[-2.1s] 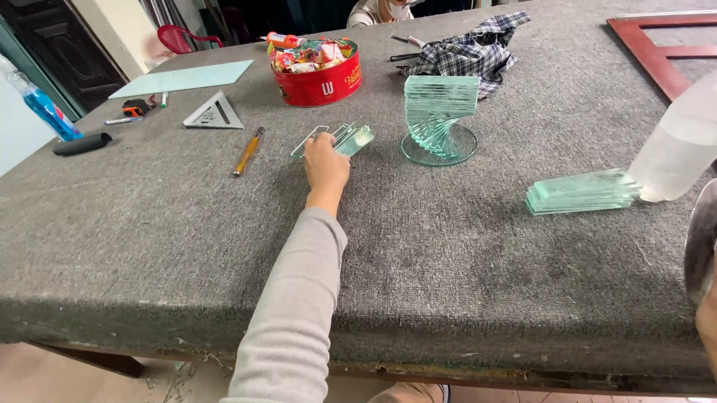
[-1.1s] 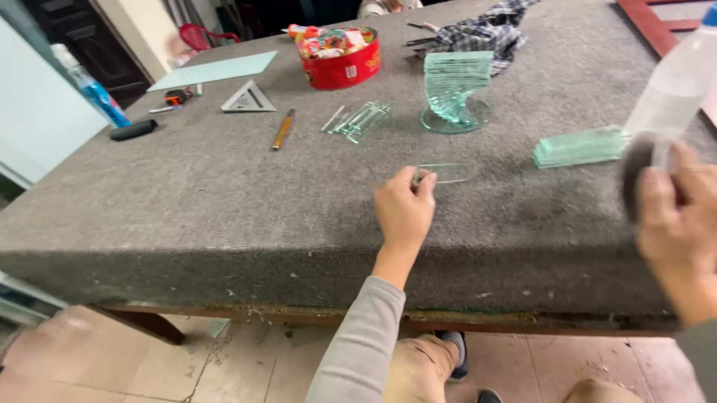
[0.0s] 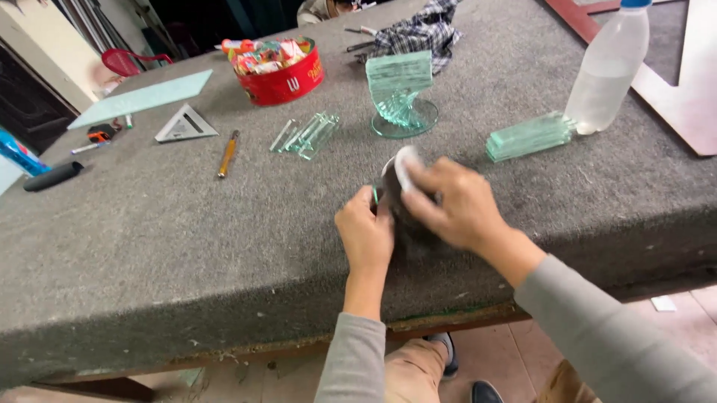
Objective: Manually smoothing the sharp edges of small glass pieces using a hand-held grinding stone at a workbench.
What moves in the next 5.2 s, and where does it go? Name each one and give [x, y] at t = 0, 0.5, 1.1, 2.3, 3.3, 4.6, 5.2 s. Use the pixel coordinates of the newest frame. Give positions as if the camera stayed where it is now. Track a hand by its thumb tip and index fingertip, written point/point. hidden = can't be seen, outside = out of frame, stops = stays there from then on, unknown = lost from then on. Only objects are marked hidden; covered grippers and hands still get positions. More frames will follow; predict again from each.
small clear glass strip: [376, 196] [373, 196] [375, 196] [381, 196] [401, 185] hidden [392, 203]
round grinding disc with grip plate: [408, 193] [401, 191] [407, 182] [414, 178] [436, 176] [424, 213] [423, 206]
left hand: [385, 197]/[385, 209] [381, 201]/[382, 210] [383, 197]/[389, 207] [386, 196]/[392, 198] [393, 190]/[391, 187] [399, 197]/[411, 194] [408, 203]/[412, 192]
right hand: [406, 198]/[406, 170] [403, 201]/[402, 174] [405, 196]/[406, 169] [409, 187]/[414, 160] [437, 164]/[437, 148] [423, 210]/[420, 184] [435, 215]/[422, 186]

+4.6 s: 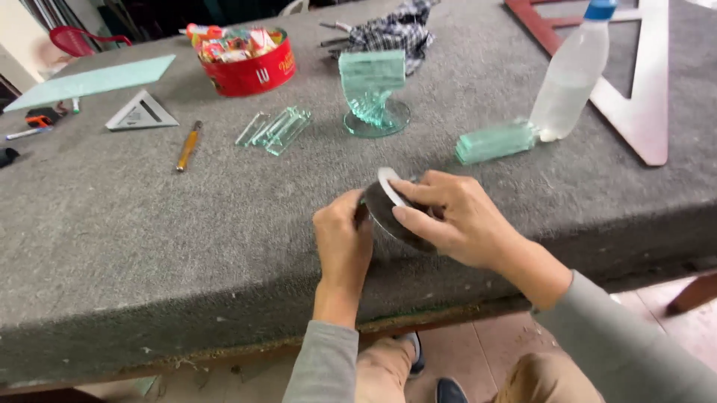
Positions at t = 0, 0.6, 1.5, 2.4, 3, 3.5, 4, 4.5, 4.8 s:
small clear glass strip: hidden [366, 202] hidden [364, 196] [373, 187] [373, 183] [350, 189] [353, 192] [361, 190]
round grinding disc with grip plate: [398, 213] [396, 206] [391, 211] [394, 204] [453, 186] [434, 193] [388, 194] [382, 195] [377, 193]
left hand: [373, 196]/[385, 193] [381, 203]/[386, 192] [371, 206]/[378, 202] [370, 196]/[378, 193] [358, 190]/[361, 188] [358, 193]/[359, 180] [358, 182]/[364, 185] [361, 197]/[368, 190] [365, 200]/[372, 193]
right hand: [397, 210]/[394, 184] [409, 216]/[396, 185] [402, 215]/[389, 183] [402, 212]/[394, 183] [460, 168]/[447, 152] [437, 187]/[440, 158] [392, 199]/[390, 172] [380, 204]/[383, 173] [380, 209]/[379, 178]

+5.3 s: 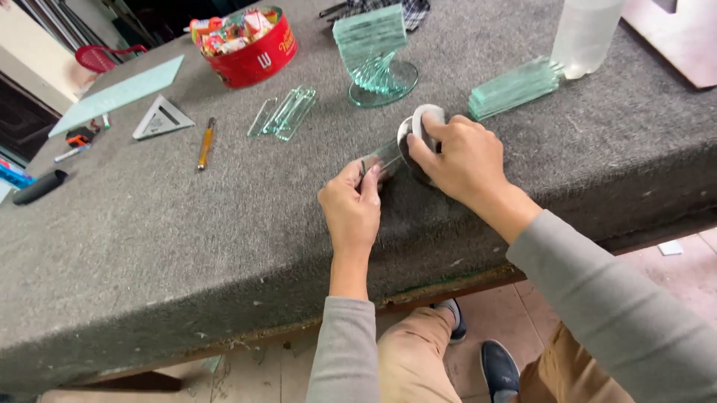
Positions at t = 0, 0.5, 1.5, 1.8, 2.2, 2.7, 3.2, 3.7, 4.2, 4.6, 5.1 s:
small clear glass strip: [383, 159] [363, 166] [381, 163] [368, 164] [409, 143] [393, 165] [393, 165] [391, 173] [399, 162] [394, 166] [390, 163]
round grinding disc with grip plate: [422, 143] [393, 156] [419, 141] [401, 151] [390, 174] [432, 153] [412, 191] [422, 173] [440, 155] [430, 170] [426, 156]
left hand: [372, 170]/[379, 162] [369, 174]/[378, 170] [369, 171]/[376, 164] [371, 170]/[378, 163] [377, 175]/[385, 170] [375, 172]/[387, 162] [387, 171]/[400, 162] [380, 176]/[392, 165] [382, 174]/[394, 163] [383, 178]/[399, 167] [375, 180]/[380, 166]
right hand: [412, 138]/[424, 117] [395, 175]/[395, 146] [406, 144]/[417, 128] [397, 161]/[399, 133] [394, 191]/[385, 157] [426, 157]/[430, 131] [428, 199]/[411, 164] [436, 177]/[428, 155] [442, 150]/[435, 130] [438, 170]/[428, 145] [426, 158]/[450, 162]

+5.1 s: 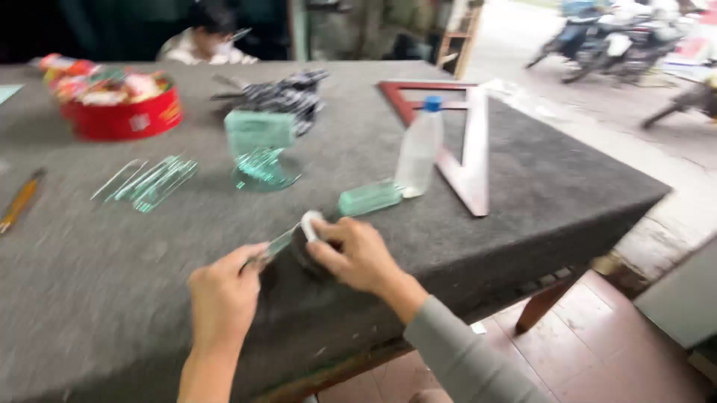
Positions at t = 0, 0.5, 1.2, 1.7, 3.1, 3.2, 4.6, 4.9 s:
small clear glass strip: [276, 246] [267, 243] [276, 243] hidden hidden hidden hidden [288, 232]
round grinding disc with grip plate: [311, 243] [339, 237] [338, 235] [306, 223] [323, 211] [310, 218] [305, 221] [352, 201]
left hand: [258, 261]/[265, 248] [252, 251]/[248, 241] [282, 230]/[277, 217] [295, 235]/[302, 236] [300, 240]/[302, 234] [299, 240]/[304, 237] [297, 239]/[302, 233] [287, 233]/[305, 225]
right hand: [311, 245]/[331, 251] [348, 232]/[339, 211] [343, 241]/[346, 216] [301, 249]/[308, 208] [311, 220]/[327, 191] [303, 234]/[315, 202] [294, 255]/[303, 215] [346, 207]/[368, 177]

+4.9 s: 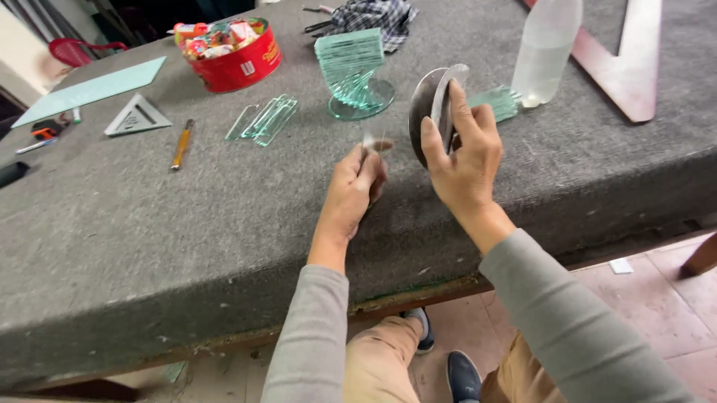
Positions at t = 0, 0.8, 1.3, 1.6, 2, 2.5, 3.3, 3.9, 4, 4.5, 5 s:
small clear glass strip: [371, 157] hidden hidden hidden hidden hidden hidden [345, 154] [353, 164] [359, 145] [370, 150]
round grinding disc with grip plate: [437, 116] [398, 128] [401, 130] [396, 136] [413, 129] [394, 137] [394, 139] [425, 131] [423, 129] [416, 132] [393, 137]
left hand: [370, 157]/[387, 148] [378, 162]/[380, 164] [378, 160]/[377, 164] [380, 161]/[377, 163] [383, 161]/[378, 162] [374, 157]/[378, 163] [374, 162]/[378, 164] [346, 157]/[335, 162] [348, 171]/[336, 161] [364, 150]/[365, 158] [378, 162]/[382, 162]
right hand: [430, 123]/[456, 85] [385, 160]/[396, 115] [390, 160]/[403, 118] [390, 156]/[406, 114] [397, 140]/[417, 105] [387, 170]/[398, 123] [390, 169]/[399, 121] [414, 133]/[441, 96] [413, 133]/[439, 97] [414, 138]/[430, 102] [385, 166]/[393, 125]

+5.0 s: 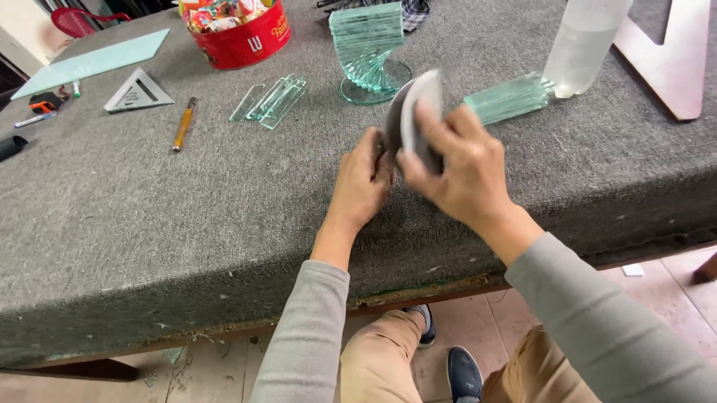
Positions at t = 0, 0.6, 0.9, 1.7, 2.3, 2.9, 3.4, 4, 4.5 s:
small clear glass strip: [387, 136] [401, 144] hidden hidden hidden [384, 125] hidden hidden hidden
round grinding disc with grip plate: [413, 123] [434, 110] [412, 125] [438, 113] [441, 107] [452, 116] [412, 121] [431, 104] [423, 112]
left hand: [395, 150]/[399, 150] [398, 152]/[395, 157] [398, 155]/[395, 159] [405, 158]/[397, 164] [403, 155]/[399, 156] [385, 133]/[394, 141] [406, 143]/[412, 149] [394, 162]/[396, 166] [391, 160]/[387, 174]
right hand: [403, 155]/[413, 110] [414, 131]/[432, 91] [402, 154]/[413, 111] [424, 125]/[446, 84] [425, 115]/[451, 77] [464, 113]/[476, 69] [404, 156]/[415, 103] [425, 127]/[444, 85] [414, 136]/[432, 88]

